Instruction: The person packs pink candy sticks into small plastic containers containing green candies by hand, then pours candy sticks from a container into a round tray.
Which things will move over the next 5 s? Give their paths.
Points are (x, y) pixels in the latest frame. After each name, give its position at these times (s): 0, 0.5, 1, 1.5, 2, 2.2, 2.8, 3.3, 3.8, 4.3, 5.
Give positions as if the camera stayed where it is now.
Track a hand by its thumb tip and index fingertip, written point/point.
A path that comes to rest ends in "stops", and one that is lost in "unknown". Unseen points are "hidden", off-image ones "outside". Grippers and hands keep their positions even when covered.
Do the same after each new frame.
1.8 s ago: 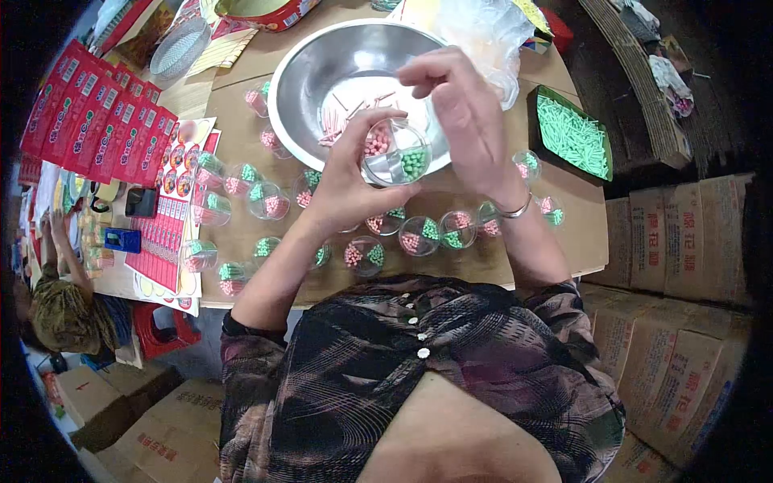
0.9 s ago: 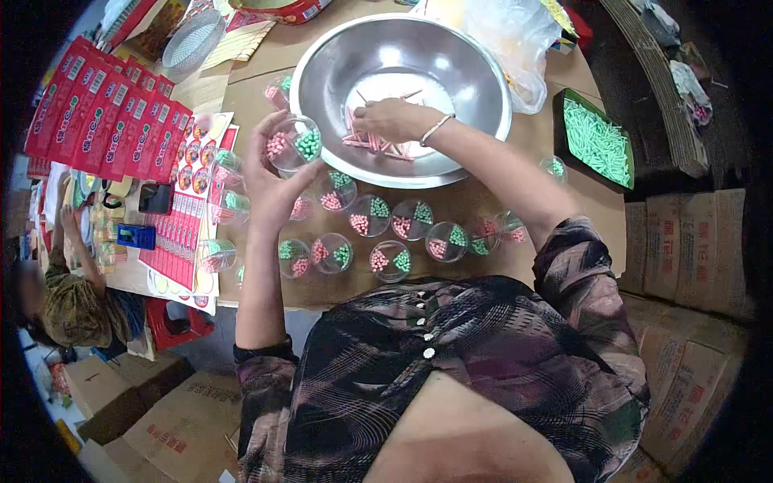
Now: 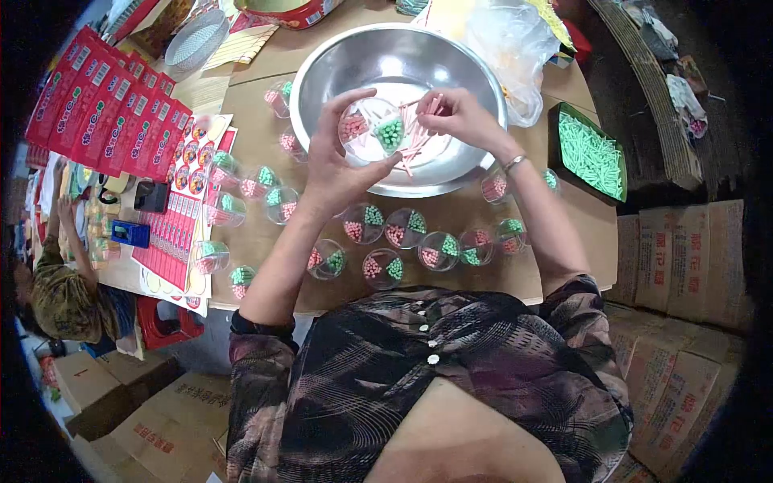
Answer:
clear plastic cup of pink and green candy sticks: (371, 130) (393, 129) (401, 135) (395, 137) (405, 140) (402, 142) (394, 136) (403, 148) (388, 139) (383, 149) (357, 135)
small bunch of pink candy sticks: (429, 117) (439, 88) (417, 99) (405, 118) (407, 119) (396, 129) (390, 126) hidden hidden hidden hidden
left hand: (397, 160)/(367, 91) (408, 153)/(391, 93) (419, 158)/(402, 95) (419, 160)/(398, 99) (420, 164)/(405, 108) (418, 166)/(404, 109) (413, 162)/(393, 106) (415, 171)/(401, 115) (412, 164)/(390, 106) (406, 180)/(383, 114) (377, 157)/(352, 107)
right hand: (424, 122)/(419, 117) (420, 99)/(415, 88) (408, 106)/(406, 95) (396, 114)/(400, 105) (401, 114)/(405, 104) (402, 117)/(411, 111) (423, 137)/(425, 131) (407, 121)/(403, 94) (390, 169)/(383, 117) (443, 147)/(452, 142) (427, 139)/(441, 144)

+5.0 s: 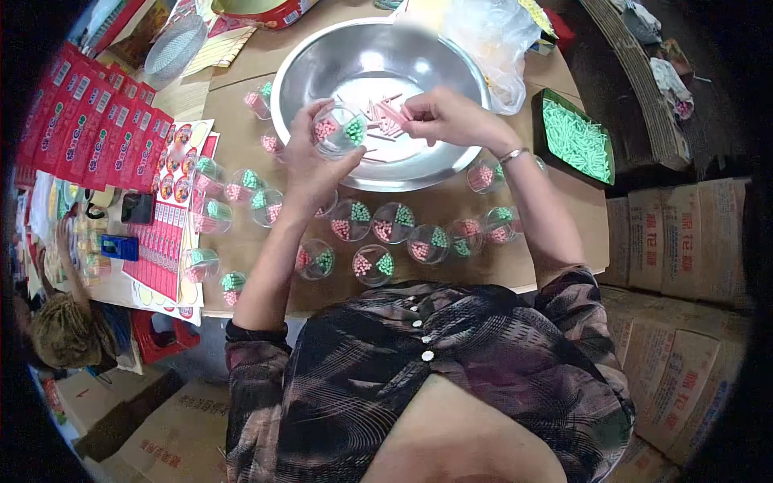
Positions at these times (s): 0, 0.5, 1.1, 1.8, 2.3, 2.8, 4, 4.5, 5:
clear plastic cup of pink and green candy sticks: (338, 132) (359, 135) (365, 140) (367, 141) (371, 139) (362, 137) (239, 145) stops
small bunch of pink candy sticks: (394, 116) (375, 115) (351, 110) (347, 117) (376, 113) (354, 124) hidden hidden hidden
left hand: (360, 153)/(332, 104) (374, 155)/(354, 102) (380, 165)/(363, 115) (384, 168)/(365, 123) (382, 162)/(366, 112) (387, 163)/(366, 111) (241, 144)/(218, 119) (254, 329)/(222, 326) (282, 300)/(254, 296)
right hand: (410, 131)/(424, 136) (400, 120)/(413, 121) (379, 109)/(387, 107) (377, 112)/(385, 112) (406, 110)/(414, 112) (375, 122)/(373, 111) (470, 120)/(468, 119) (550, 149)/(563, 134) (568, 262)/(571, 257)

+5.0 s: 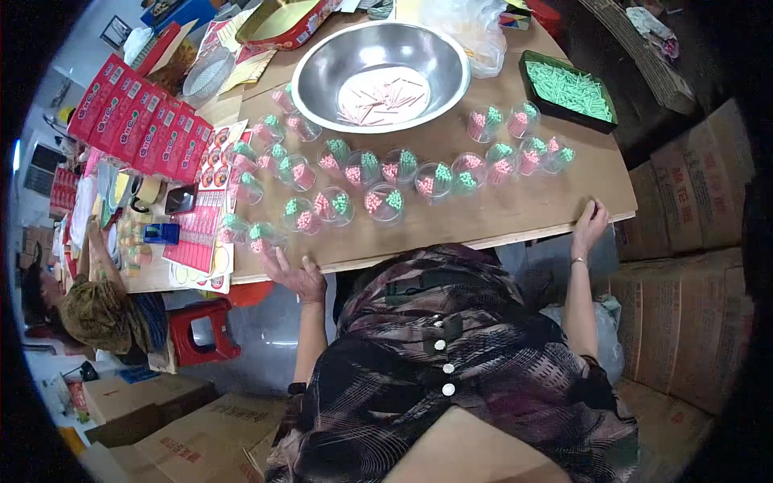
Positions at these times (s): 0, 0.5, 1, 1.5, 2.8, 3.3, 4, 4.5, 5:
left hand: (305, 256)/(277, 247) (325, 255)/(294, 241) (330, 213)/(310, 197) (348, 158)/(345, 126) (664, 46)/(651, 24) unknown

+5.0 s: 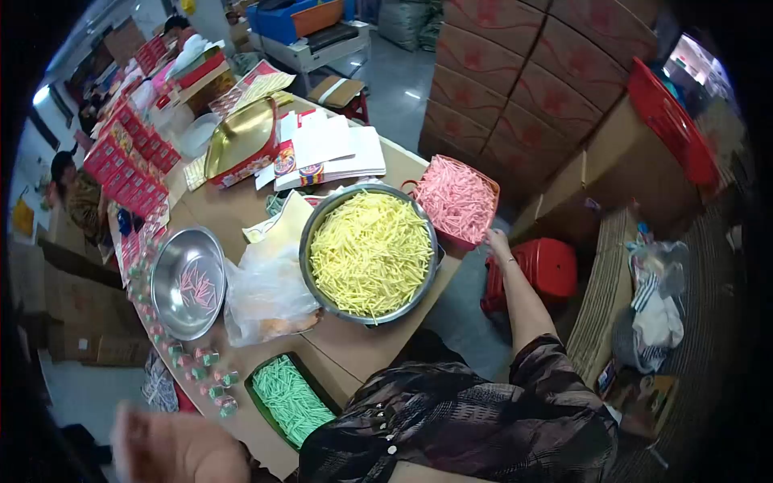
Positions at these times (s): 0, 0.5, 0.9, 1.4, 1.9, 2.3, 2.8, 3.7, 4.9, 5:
pink rectangular tin with gold interior: (455, 203) (454, 197) (465, 195) (471, 185) (446, 153) (444, 177) (445, 185) (454, 168) (162, 232) (150, 250)
heap of pink candy sticks: (455, 198) (454, 198) (463, 198) (469, 190) (430, 174) (433, 192) (432, 201) (444, 180) (186, 267) (186, 280)
left hand: (239, 379)/(193, 325) (321, 292)/(317, 288) (420, 192)/(412, 189) (371, 178)/(359, 172) (226, 310)/(218, 315) (294, 271)/(270, 266) (306, 263)/(288, 254) (305, 270)/(286, 258) (257, 372)/(239, 376) (259, 373)/(242, 378)
right hand: (478, 219)/(479, 223) (506, 241)/(498, 239) (501, 216)/(495, 208) (513, 210)/(511, 206) (494, 154)/(486, 148) (483, 169)/(477, 168) (483, 192)/(478, 191) (497, 182)/(493, 182) (177, 232)/(180, 223) (166, 251)/(167, 240)

